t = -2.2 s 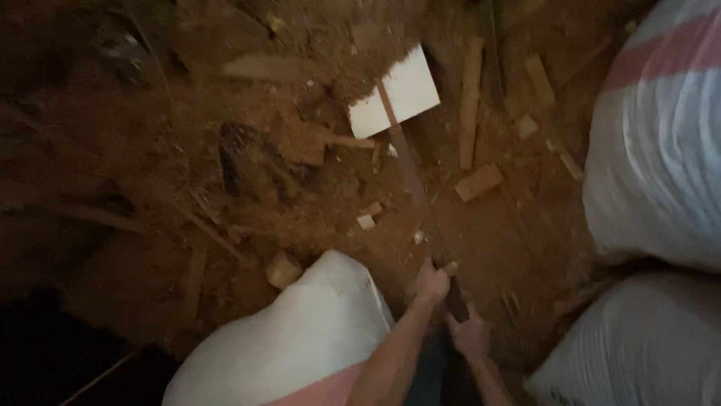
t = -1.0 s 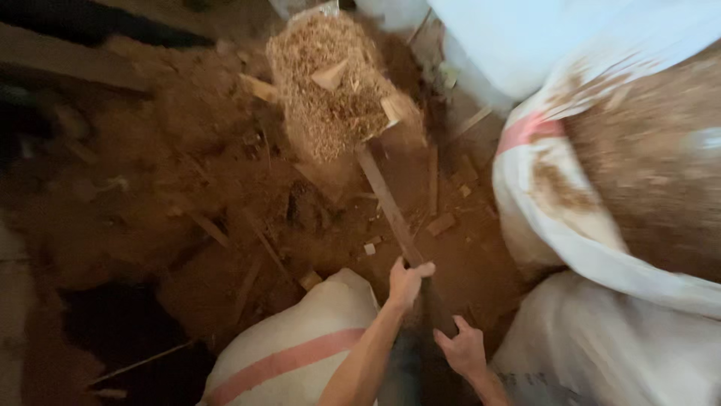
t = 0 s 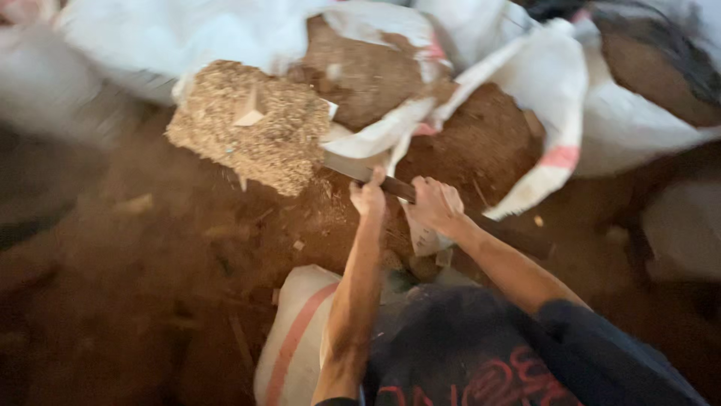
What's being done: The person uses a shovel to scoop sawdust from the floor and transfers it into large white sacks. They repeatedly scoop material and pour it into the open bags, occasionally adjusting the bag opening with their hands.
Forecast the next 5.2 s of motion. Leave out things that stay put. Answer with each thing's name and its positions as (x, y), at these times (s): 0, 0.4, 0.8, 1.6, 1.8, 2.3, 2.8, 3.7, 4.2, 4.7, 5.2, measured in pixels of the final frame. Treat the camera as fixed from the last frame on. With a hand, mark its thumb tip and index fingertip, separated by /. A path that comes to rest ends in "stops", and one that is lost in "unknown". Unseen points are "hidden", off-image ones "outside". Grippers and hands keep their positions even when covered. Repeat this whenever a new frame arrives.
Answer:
shovel with white blade and wooden handle: (321, 158) (364, 165) (425, 151) (525, 108) (519, 123) (561, 67) (526, 10) (386, 142) (381, 142) stops
open white woven sack with red stripe: (496, 135) (496, 135) (496, 135) (445, 98) (454, 118) (439, 126) (427, 138) (439, 130) (443, 130) (432, 106) (432, 108)
left hand: (378, 167)/(368, 168) (387, 162)/(386, 161) (458, 159)/(455, 166) (374, 174)/(350, 157) (387, 176)/(356, 162) (378, 190)/(349, 169) (389, 161)/(365, 148) (411, 141)/(415, 149) (404, 138)/(415, 148) stops
right hand: (408, 199)/(420, 193) (460, 212)/(465, 199) (475, 178)/(480, 173) (596, 121)/(586, 100) (572, 120)/(563, 117) (625, 37)/(628, 29) (610, 14)/outside (463, 68)/(453, 52) (450, 92)/(448, 86) outside (451, 32)/outside

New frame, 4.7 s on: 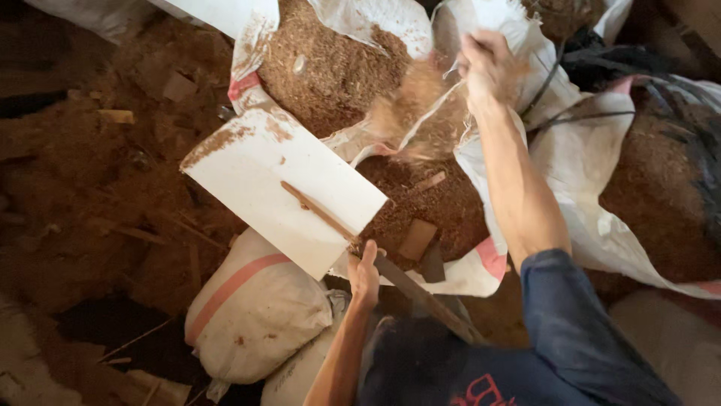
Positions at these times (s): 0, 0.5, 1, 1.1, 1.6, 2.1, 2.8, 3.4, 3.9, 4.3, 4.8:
shovel with white blade and wooden handle: (347, 235) (345, 234) (285, 235) (258, 251) (226, 293) (227, 259) (232, 246) (188, 253) (137, 268) (138, 270) (135, 255)
left hand: (371, 244)/(378, 249) (371, 241)/(380, 248) (306, 241)/(321, 240) (273, 254)/(283, 256) (300, 288)/(303, 287) (283, 273)/(287, 273) (282, 270)/(289, 270) (247, 269)/(249, 269) (218, 261)/(220, 267) (201, 263)/(204, 268) (198, 253)/(200, 257)
right hand: (463, 48)/(475, 39) (478, 138)/(511, 103) (432, 284)/(439, 274) (460, 302)/(455, 289) (367, 323)/(363, 308) (302, 327)/(301, 297) (294, 310)/(294, 287) (281, 298)/(280, 280) (237, 281)/(228, 264) (247, 280)/(239, 264) (249, 267)/(242, 252)

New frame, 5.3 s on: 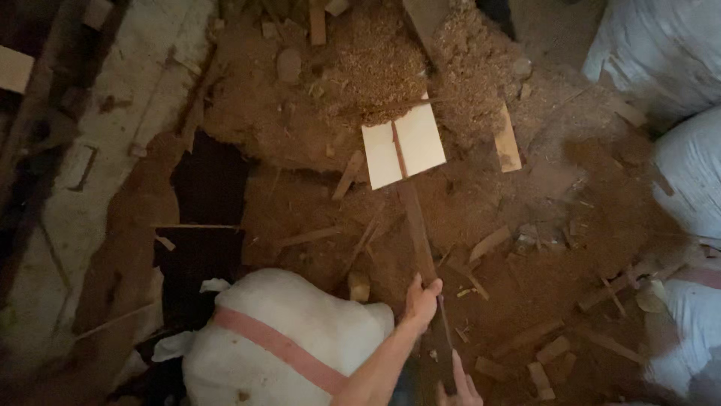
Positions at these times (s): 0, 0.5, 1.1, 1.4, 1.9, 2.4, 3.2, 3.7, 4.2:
shovel with white blade and wooden handle: (406, 178) (407, 175) (383, 143) (389, 172) (416, 204) (408, 191) (452, 275) (470, 339) (475, 287)
left hand: (439, 281)/(421, 273) (438, 271)/(421, 258) (437, 279)/(421, 283) (434, 264)/(418, 258) (441, 276)/(421, 277) (428, 246)/(409, 253) (475, 365)/(460, 351) outside (461, 381)/(447, 353)
right hand: (441, 378)/(453, 344) (438, 360)/(452, 326) (423, 302)/(433, 287) (442, 352)/(453, 336) outside/(472, 392) (437, 383)/(462, 364) outside outside outside

